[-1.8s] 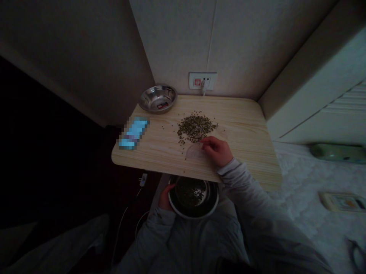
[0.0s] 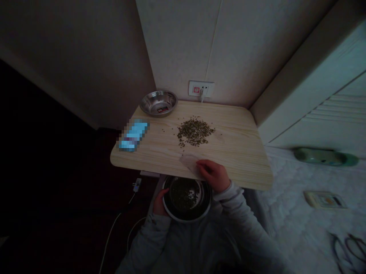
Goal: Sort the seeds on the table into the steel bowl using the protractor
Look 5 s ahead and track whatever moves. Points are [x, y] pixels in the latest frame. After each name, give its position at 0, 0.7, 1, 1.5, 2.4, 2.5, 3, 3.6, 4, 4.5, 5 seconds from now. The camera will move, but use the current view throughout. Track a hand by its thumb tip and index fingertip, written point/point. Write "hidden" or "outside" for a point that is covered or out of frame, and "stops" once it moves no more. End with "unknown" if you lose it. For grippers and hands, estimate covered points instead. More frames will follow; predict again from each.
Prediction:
clear plastic protractor: [189, 162] [194, 160] [194, 158] [201, 157] [222, 138] [221, 137] [211, 141] [192, 147] [190, 150] stops
left hand: [171, 189]/[173, 186] [169, 189]/[170, 188] [170, 189]/[171, 187] [170, 190]/[171, 189] [171, 191]/[173, 191] [171, 191]/[173, 190] [170, 191]/[170, 190] [166, 190]/[165, 188] stops
right hand: [200, 168]/[196, 165] [204, 167]/[200, 165] [202, 164]/[200, 161] [209, 163]/[206, 162] [231, 144]/[228, 143] [231, 142]/[227, 141] [219, 145]/[218, 139] [203, 146]/[199, 142] [201, 149]/[196, 145] stops

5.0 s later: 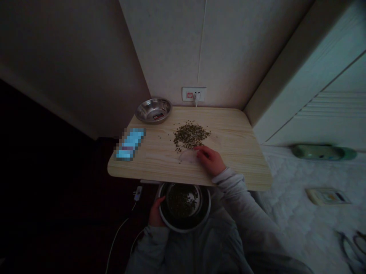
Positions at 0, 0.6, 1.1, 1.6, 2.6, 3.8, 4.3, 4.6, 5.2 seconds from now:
clear plastic protractor: [188, 156] [187, 158] [183, 166] [182, 180] [195, 160] [212, 143] [208, 146] [204, 151] [204, 153]
left hand: [167, 197]/[166, 196] [168, 197]/[169, 196] [164, 196]/[165, 195] [164, 196]/[165, 195] [165, 197]/[167, 196] [170, 198]/[170, 197] [170, 198]/[171, 196] [172, 197]/[172, 196] [174, 195]/[176, 195]
right hand: [199, 153]/[193, 150] [198, 155]/[192, 151] [193, 163]/[189, 160] [190, 177]/[185, 173] [201, 167]/[197, 164] [220, 147]/[219, 140] [218, 150]/[215, 143] [214, 155]/[210, 148] [215, 157]/[212, 150]

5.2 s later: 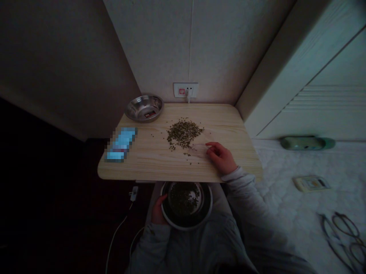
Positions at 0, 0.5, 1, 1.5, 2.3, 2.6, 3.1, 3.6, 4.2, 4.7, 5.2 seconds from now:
clear plastic protractor: [198, 150] [196, 158] [201, 156] [212, 167] [198, 149] [194, 151] [191, 153] [189, 156] [194, 157] [194, 156] [191, 157]
steel bowl with green seeds: [186, 204] [195, 205] [200, 205] [198, 204] [194, 204] [194, 204] [191, 201] [191, 201] [190, 202] [189, 202] [179, 199]
left hand: [170, 194]/[172, 194] [177, 194]/[180, 193] [183, 191]/[187, 192] [182, 190]/[184, 190] [177, 194]/[179, 193] [177, 193]/[180, 192] [173, 193]/[173, 194] [173, 193]/[175, 193] [172, 193]/[174, 192] [172, 193]/[172, 193] [163, 191]/[165, 189]
right hand: [209, 153]/[206, 146] [209, 159]/[205, 153] [214, 158]/[210, 152] [224, 169]/[222, 163] [207, 152]/[204, 146] [204, 152]/[201, 147] [203, 153]/[199, 147] [202, 155]/[197, 150] [206, 156]/[201, 152] [206, 156]/[201, 150] [203, 157]/[199, 152]

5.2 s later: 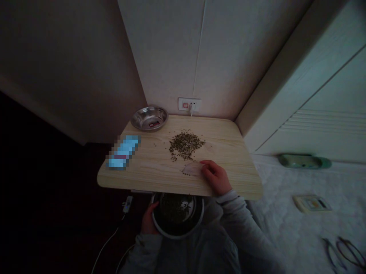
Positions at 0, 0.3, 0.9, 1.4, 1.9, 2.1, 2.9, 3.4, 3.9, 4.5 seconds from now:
clear plastic protractor: [192, 168] [192, 170] [193, 171] [192, 170] [192, 171] [189, 175] [194, 179] [189, 180] [195, 169] [189, 170]
steel bowl with green seeds: [178, 213] [192, 218] [189, 217] [188, 217] [187, 218] [186, 217] [186, 216] [186, 216] [185, 215] [182, 215]
left hand: [162, 203]/[164, 201] [173, 204]/[175, 203] [172, 204]/[174, 203] [171, 204]/[173, 203] [170, 204]/[173, 203] [169, 205]/[172, 204] [168, 205]/[172, 204] [168, 205]/[171, 203] [167, 206]/[170, 204] [165, 206]/[165, 206]
right hand: [204, 169]/[200, 164] [204, 171]/[199, 165] [205, 172]/[200, 166] [204, 172]/[200, 166] [203, 173]/[198, 167] [201, 175]/[196, 170] [203, 178]/[198, 174] [200, 179]/[196, 174] [206, 169]/[203, 164] [201, 171]/[197, 165]

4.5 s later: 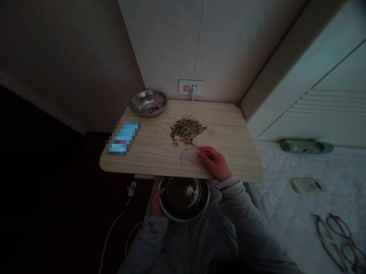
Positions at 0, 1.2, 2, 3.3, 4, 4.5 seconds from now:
clear plastic protractor: [190, 155] [189, 161] [193, 155] [175, 163] [198, 156] [215, 141]
steel bowl with green seeds: [184, 196] [181, 196] [179, 195] [167, 193] [171, 194] [173, 195]
left hand: [167, 189]/[167, 188] [164, 189]/[165, 187] [162, 188]/[163, 188] [148, 191]/[152, 187] [154, 191]/[153, 189] [157, 192]/[155, 188]
right hand: [202, 156]/[198, 150] [201, 160]/[197, 155] [205, 155]/[203, 151] [188, 168]/[183, 162] [203, 165]/[201, 163] [225, 147]/[223, 146]

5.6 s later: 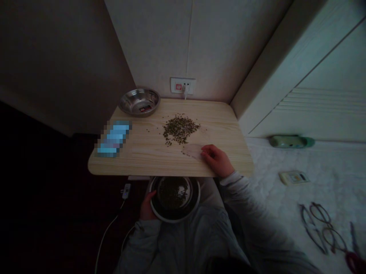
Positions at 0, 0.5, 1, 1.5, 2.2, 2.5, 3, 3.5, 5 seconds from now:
clear plastic protractor: [193, 151] [199, 156] [195, 172] [183, 162] [196, 159] [204, 150] [200, 157] [197, 163] [197, 138]
steel bowl with green seeds: [174, 197] [181, 195] [187, 197] [177, 195] [178, 196] [181, 196] [184, 197] [182, 197] [179, 198]
left hand: [158, 192]/[159, 188] [164, 188]/[165, 185] [169, 187]/[173, 185] [158, 189]/[160, 187] [158, 190]/[159, 188] [163, 190]/[164, 188] [166, 189]/[169, 187] [165, 190]/[166, 188] [162, 190]/[162, 190]
right hand: [203, 154]/[201, 151] [209, 162]/[208, 157] [208, 178]/[206, 174] [194, 168]/[192, 164] [209, 164]/[207, 160] [215, 156]/[214, 152] [211, 160]/[210, 157] [209, 166]/[207, 163] [206, 143]/[205, 136]

